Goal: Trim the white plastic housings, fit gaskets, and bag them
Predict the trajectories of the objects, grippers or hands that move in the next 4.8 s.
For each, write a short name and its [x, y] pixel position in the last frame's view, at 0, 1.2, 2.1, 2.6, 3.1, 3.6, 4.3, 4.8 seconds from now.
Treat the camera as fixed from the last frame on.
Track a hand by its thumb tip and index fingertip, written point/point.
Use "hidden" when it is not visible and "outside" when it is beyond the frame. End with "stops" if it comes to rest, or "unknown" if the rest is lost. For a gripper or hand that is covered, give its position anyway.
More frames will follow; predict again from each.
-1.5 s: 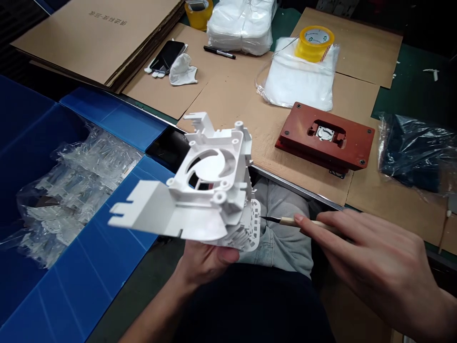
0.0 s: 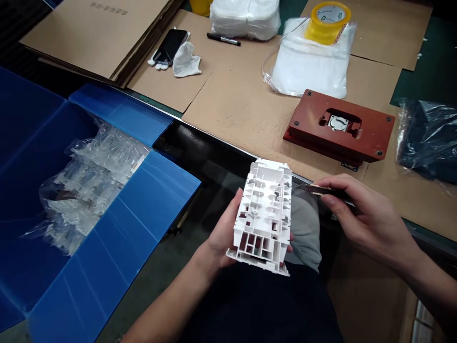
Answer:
white plastic housing: [263, 215] [279, 230] [239, 194] [223, 180] [221, 181] [218, 181] [205, 171] [245, 198]
cream-handled utility knife: [328, 192] [300, 217] [319, 195] [297, 210] [295, 210] [292, 212] [293, 229] [330, 215]
left hand: [241, 188]/[290, 213] [265, 199]/[295, 220] [249, 187]/[239, 175] [249, 189]/[217, 158] [247, 190]/[216, 160] [245, 190]/[219, 163] [235, 181]/[203, 153] [223, 184]/[244, 171]
right hand: [324, 199]/[316, 188] [292, 297]/[264, 248] [309, 194]/[305, 182] [280, 219]/[287, 193] [279, 218]/[285, 193] [273, 228]/[283, 198] [277, 232]/[280, 228] [313, 218]/[309, 196]

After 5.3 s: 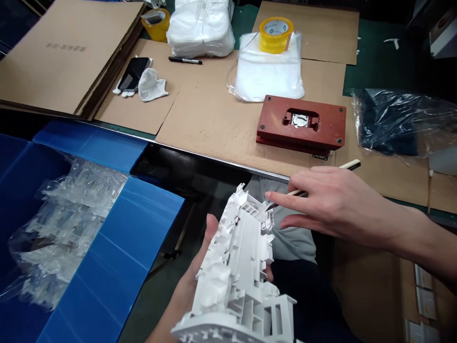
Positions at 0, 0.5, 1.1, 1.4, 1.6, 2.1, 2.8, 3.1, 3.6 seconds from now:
white plastic housing: [239, 267] [240, 267] [252, 263] [258, 262] [250, 253] [241, 244] [256, 244] [257, 242] [252, 236]
cream-handled utility knife: [311, 186] [309, 186] [295, 204] [277, 205] [298, 188] [312, 184] [281, 204] [289, 198] [340, 188]
right hand: [284, 223]/[271, 198] [279, 226]/[269, 202] [280, 211]/[275, 205] [263, 210]/[265, 216] [278, 190]/[279, 198] [294, 184]/[292, 178] [275, 203]/[270, 202] [273, 195]/[274, 199] [321, 181]/[317, 190]

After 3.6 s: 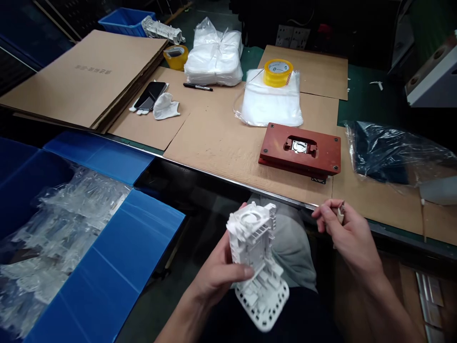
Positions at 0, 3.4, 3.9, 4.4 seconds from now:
white plastic housing: [256, 259] [295, 273] [284, 266] [275, 249]
cream-handled utility knife: [340, 213] hidden hidden [375, 286]
left hand: [255, 275]/[253, 215] [276, 240]/[305, 232] [260, 229]/[297, 229] [258, 223]/[278, 225]

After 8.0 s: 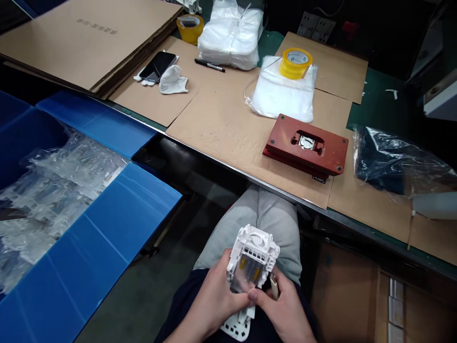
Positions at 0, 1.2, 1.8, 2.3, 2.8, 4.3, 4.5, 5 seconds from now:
white plastic housing: [250, 272] [241, 249] [247, 235] [254, 234] [261, 236] [245, 209] [248, 216] [252, 222]
cream-handled utility knife: [273, 285] [349, 203] [331, 197] [332, 209] [306, 229] [304, 246] [295, 238] [293, 237]
metal plate with yellow strips: [248, 273] [234, 233] [239, 217] [249, 220] [260, 234] hidden hidden hidden
black square fan gasket: [319, 179] [319, 179] [317, 183] [319, 196] [289, 208] [270, 233] [261, 222] [260, 218]
left hand: [255, 295]/[246, 263] [244, 243]/[244, 221] [249, 228]/[248, 215] [262, 233]/[261, 211] [271, 245]/[268, 224] [249, 216]/[241, 207] [248, 221]/[244, 214] [251, 223]/[248, 215]
right hand: [248, 290]/[250, 263] [339, 197]/[333, 190] [322, 194]/[320, 183] [320, 202]/[313, 197] [284, 214]/[286, 209] [283, 235]/[284, 246] [275, 225]/[275, 238] [273, 222]/[275, 235]

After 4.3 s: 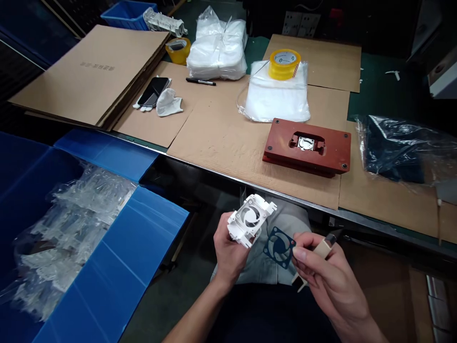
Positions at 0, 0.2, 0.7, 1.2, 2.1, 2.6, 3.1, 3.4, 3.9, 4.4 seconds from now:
white plastic housing: [251, 221] [255, 229] [260, 234] [261, 236] stops
cream-handled utility knife: [316, 259] [305, 252] [303, 250] [305, 249] stops
black square fan gasket: [279, 247] [268, 236] stops
left hand: [256, 228]/[247, 219] [256, 233]/[250, 227] [259, 235]/[254, 229] stops
right hand: [292, 249]/[295, 260] [281, 239]/[284, 253] [280, 235]/[284, 249] [281, 235]/[285, 248] [280, 236]/[286, 250] [278, 237]/[286, 251] [277, 236]/[287, 252] [278, 237]/[287, 251] stops

